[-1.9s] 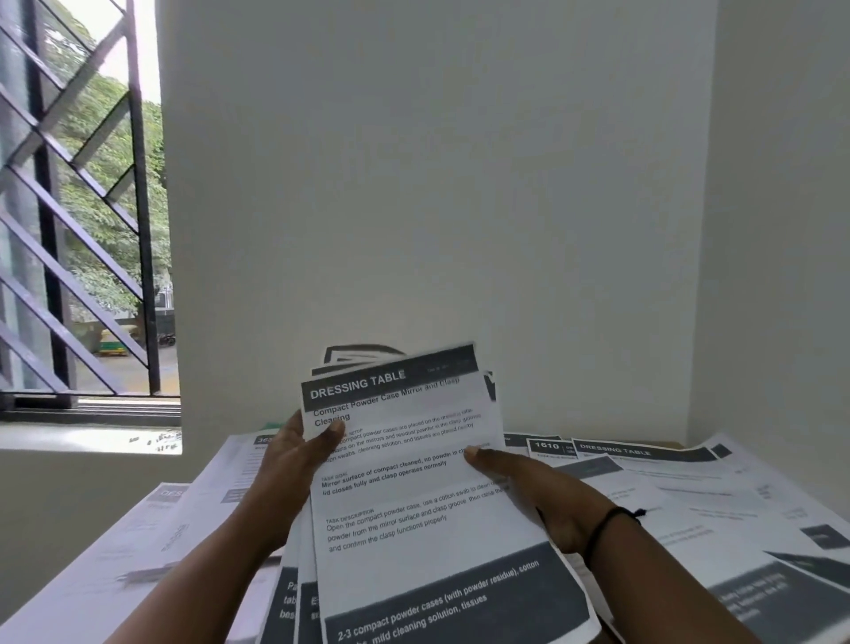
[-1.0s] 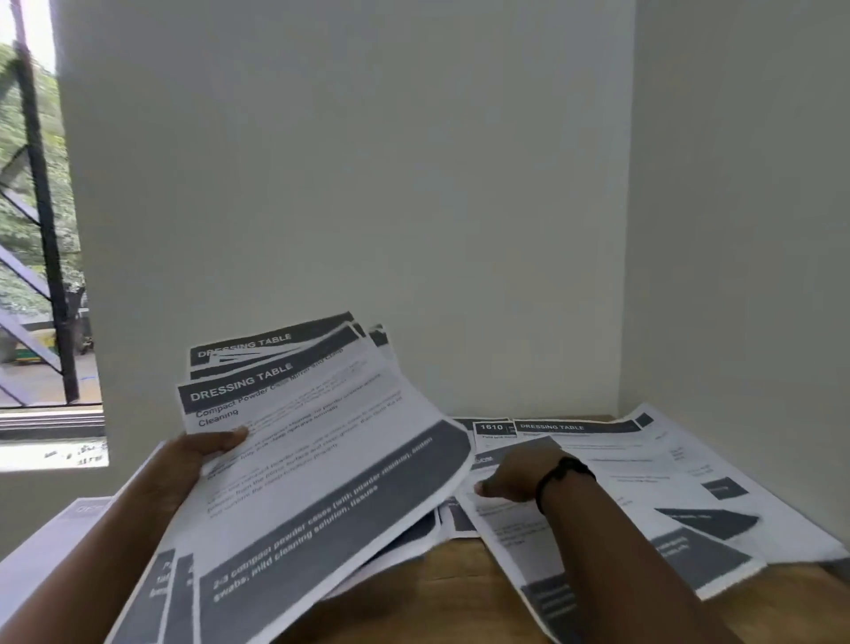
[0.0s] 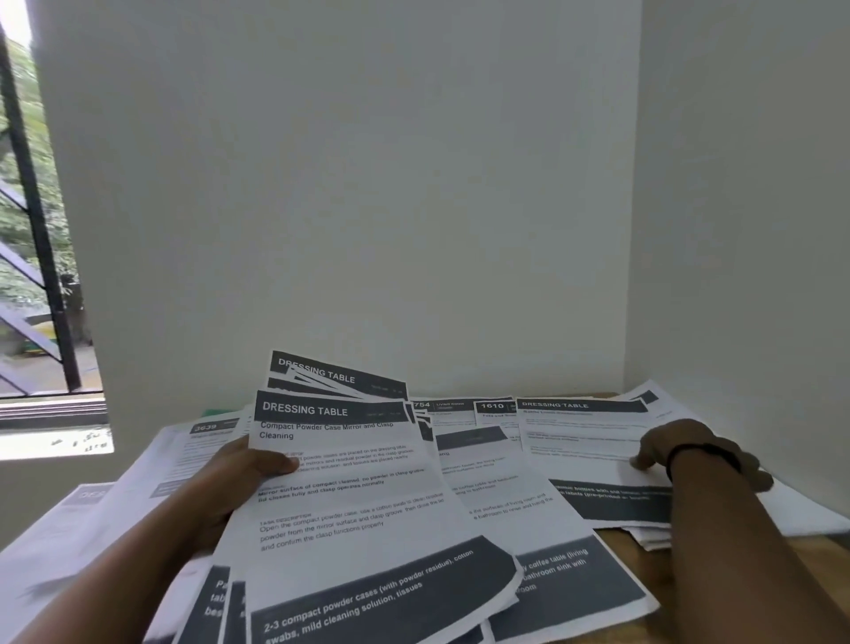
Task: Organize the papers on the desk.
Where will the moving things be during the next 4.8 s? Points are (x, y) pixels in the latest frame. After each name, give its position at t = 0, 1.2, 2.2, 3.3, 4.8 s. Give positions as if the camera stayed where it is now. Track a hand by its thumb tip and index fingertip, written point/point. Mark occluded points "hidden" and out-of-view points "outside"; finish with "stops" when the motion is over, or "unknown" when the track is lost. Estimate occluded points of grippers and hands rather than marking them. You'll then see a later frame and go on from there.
stack of Dressing Table papers: (356, 518) (356, 510) (355, 493) (432, 425) hidden
Dressing Table bottle label sheet: (604, 462) (609, 291) (329, 473) hidden hidden
left hand: (295, 474)/(303, 447) (289, 460)/(291, 442) (284, 415)/(283, 383) (394, 395)/(374, 390) unknown
right hand: (627, 450)/(656, 437) (679, 287)/(659, 299) (402, 406)/(412, 405) (495, 385)/(508, 372) unknown

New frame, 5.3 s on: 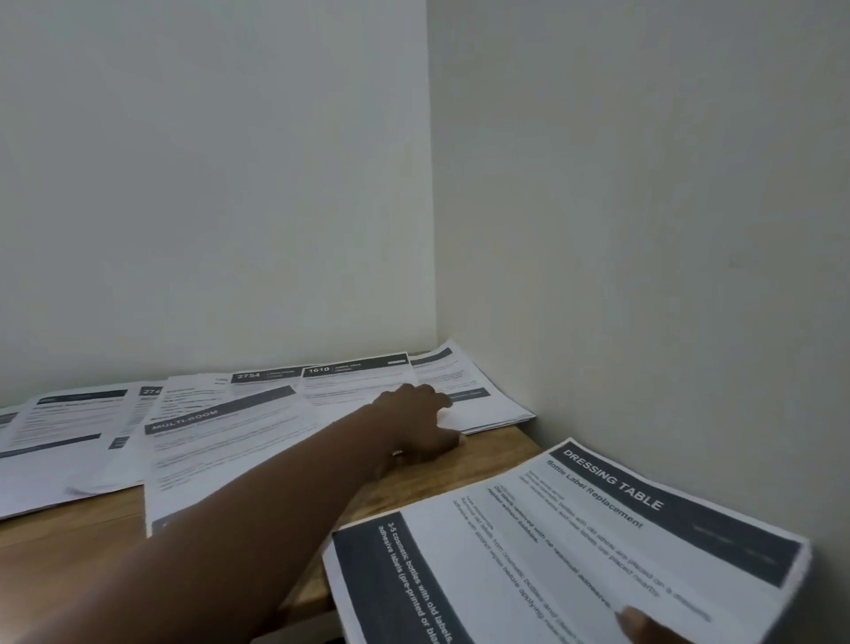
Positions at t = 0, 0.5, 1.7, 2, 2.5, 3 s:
stack of Dressing Table papers: hidden hidden (447, 488) (448, 474) (371, 429) (371, 429)
Multi-Room sheet: (226, 451) (226, 451) (226, 451) (226, 451) (226, 451) (186, 445)

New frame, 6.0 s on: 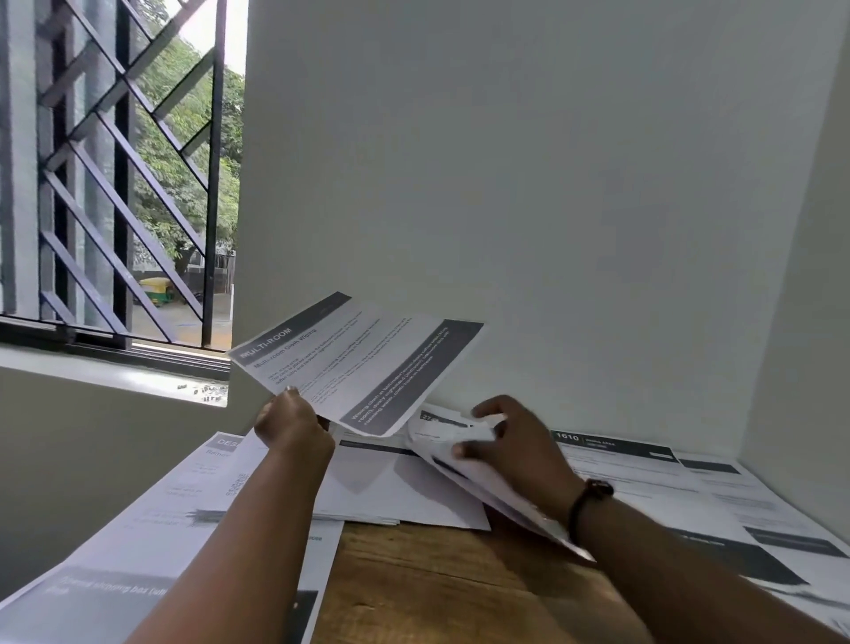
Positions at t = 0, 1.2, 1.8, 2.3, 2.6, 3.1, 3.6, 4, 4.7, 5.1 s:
Multi-Room sheet: (356, 361) (372, 541) hidden hidden hidden hidden hidden hidden hidden hidden
plain white text sheet: (478, 471) (451, 506) (505, 477) (513, 503) (509, 499) (511, 497) hidden hidden hidden hidden
sheet numbered 2748: hidden hidden hidden (430, 459) (418, 426) (455, 395) (510, 481) (508, 466) (519, 500) (514, 503)
Preparing Makeup sheet: (392, 471) (392, 471) (392, 471) (392, 471) (392, 471) (392, 471) (392, 471) (392, 471) (392, 471) (401, 456)
stack of numbered papers: hidden hidden hidden hidden hidden hidden hidden (510, 473) (520, 504) (515, 506)
left hand: (295, 391)/(297, 395) (416, 432)/(417, 418) (419, 406)/(410, 443) (421, 474)/(404, 443) (379, 409)/(386, 399) (396, 417)/(390, 379) (435, 432)/(435, 433) (430, 430)/(443, 435) (440, 451)/(419, 433) (393, 468)/(341, 435)
right hand: (456, 445)/(471, 415) (459, 451)/(462, 469) (552, 457)/(549, 456) (563, 484)/(566, 485) (561, 480)/(565, 478) (556, 465)/(553, 458) (561, 449)/(550, 452) (551, 458)/(542, 456) (557, 481)/(549, 470) (551, 487)/(545, 473)

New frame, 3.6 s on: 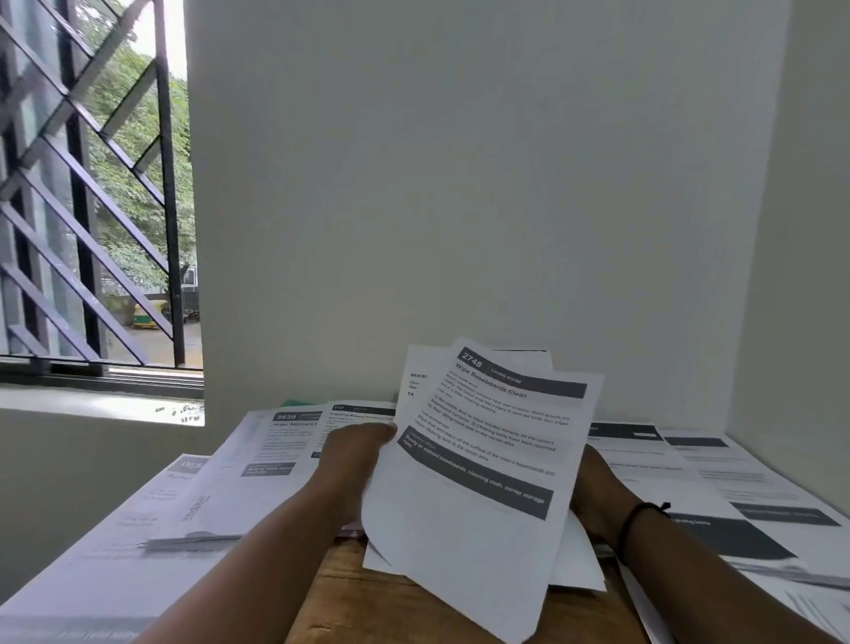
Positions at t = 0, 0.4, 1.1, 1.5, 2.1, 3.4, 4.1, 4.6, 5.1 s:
sheet numbered 2748: (481, 478) (480, 463) (494, 496) (492, 500) (486, 500) hidden hidden hidden hidden
Preparing Makeup sheet: (348, 425) (348, 425) (348, 425) (363, 463) (364, 463) (469, 475) (478, 500) (484, 486) (481, 493)
sheet numbered 3639: (272, 465) (272, 465) (272, 465) (272, 465) (272, 465) (272, 465) (319, 464) (326, 465) (320, 344)
stack of numbered papers: hidden (480, 469) (494, 500) (492, 502) (486, 504) (476, 485) (485, 501) (490, 492) (480, 497)
left hand: (399, 435)/(399, 435) (394, 433)/(408, 437) (407, 453)/(387, 437) (363, 475)/(310, 446) (339, 472)/(292, 448) (401, 432)/(385, 437) (313, 463)/(248, 455) (274, 449)/(263, 445) (288, 385)/(283, 379)
right hand: (534, 439)/(523, 444) (522, 450)/(514, 448) (533, 473)/(525, 462) (527, 480)/(520, 465) (526, 482)/(516, 464) (544, 420)/(526, 432) (521, 475)/(513, 457) (527, 457)/(523, 441) (523, 465)/(516, 445)

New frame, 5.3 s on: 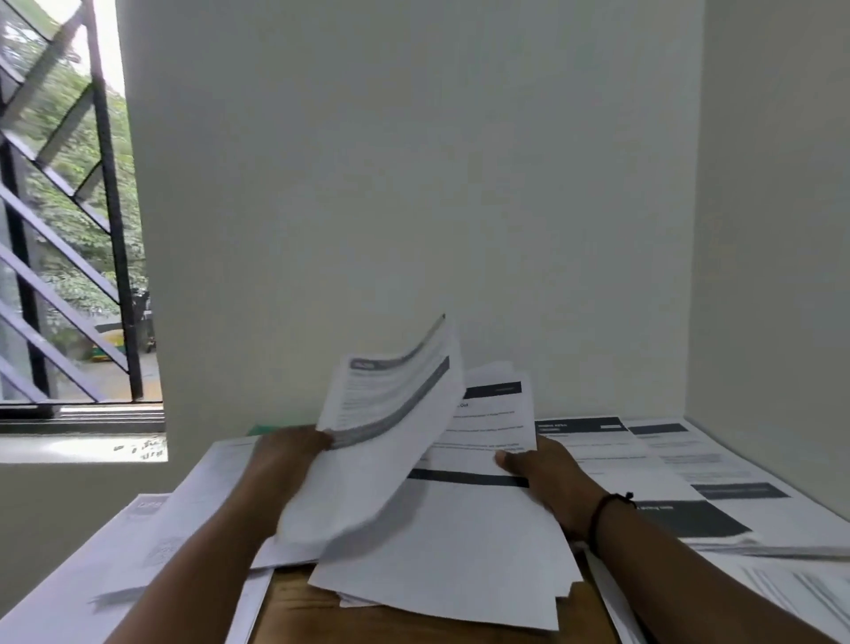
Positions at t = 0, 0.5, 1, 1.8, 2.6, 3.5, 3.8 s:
sheet numbered 3639: (379, 432) (457, 480) (458, 491) (435, 485) (434, 492) hidden hidden
sheet numbered 1610: (624, 475) (624, 475) (624, 475) (606, 474) (507, 394) (390, 459) (362, 423)
sheet numbered 2754: hidden hidden hidden (527, 485) (527, 485) (527, 485) (508, 499)
stack of numbered papers: (458, 511) (444, 482) (438, 492) (422, 487) (425, 492) (393, 469) (365, 430)
left hand: (335, 435)/(333, 447) (368, 450)/(355, 446) (384, 462)/(388, 449) (363, 464)/(364, 449) (367, 472)/(366, 459) (341, 445)/(339, 424) (311, 434)/(310, 411)
right hand: (495, 457)/(488, 440) (505, 420)/(492, 436) (484, 446)/(476, 435) (517, 498)/(548, 496) (523, 406)/(528, 423) (542, 459)/(549, 462) (516, 501)/(556, 469)

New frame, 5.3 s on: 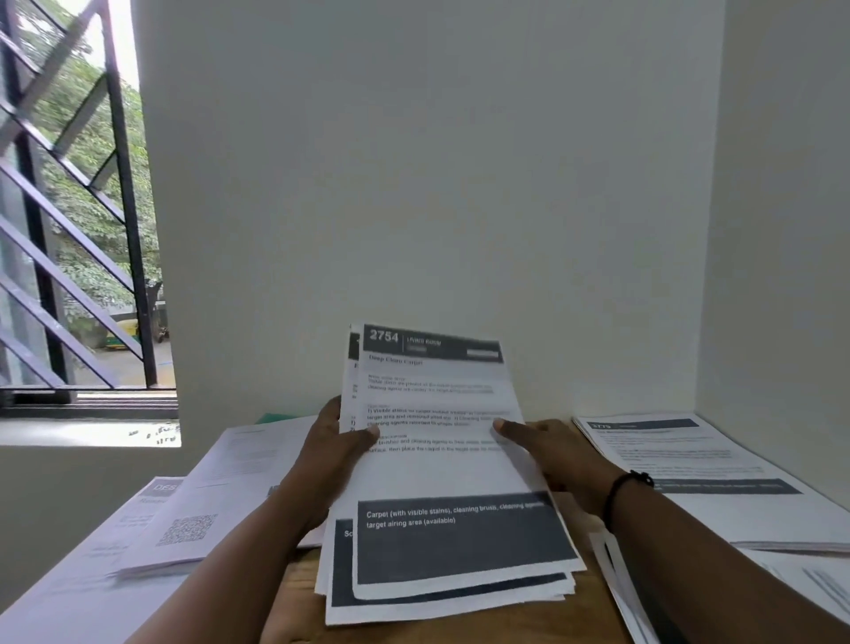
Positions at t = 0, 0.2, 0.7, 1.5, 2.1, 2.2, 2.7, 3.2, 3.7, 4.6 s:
stack of Dressing Table papers: (784, 598) (784, 598) (784, 598) (784, 598) (784, 598) (784, 598) (784, 598) (784, 598) (784, 598) outside
stack of numbered papers: (445, 471) (453, 434) (457, 355) (431, 398) (444, 418) (460, 455) (476, 489) (517, 465) (512, 473) (537, 503)
left hand: (373, 436)/(370, 406) (392, 415)/(380, 380) (413, 391)/(383, 363) (415, 432)/(416, 434) (418, 459)/(410, 445) (428, 482)/(420, 459) (429, 502)/(409, 452) (457, 473)/(439, 445) (459, 478)/(448, 456) (729, 611)/(660, 597)
right hand: (493, 421)/(503, 439) (506, 397)/(503, 385) (514, 371)/(527, 345) (485, 451)/(480, 450) (527, 443)/(529, 453) (548, 474)/(550, 481) (553, 493)/(555, 492) (593, 458)/(588, 469) (590, 463)/(587, 473) outside

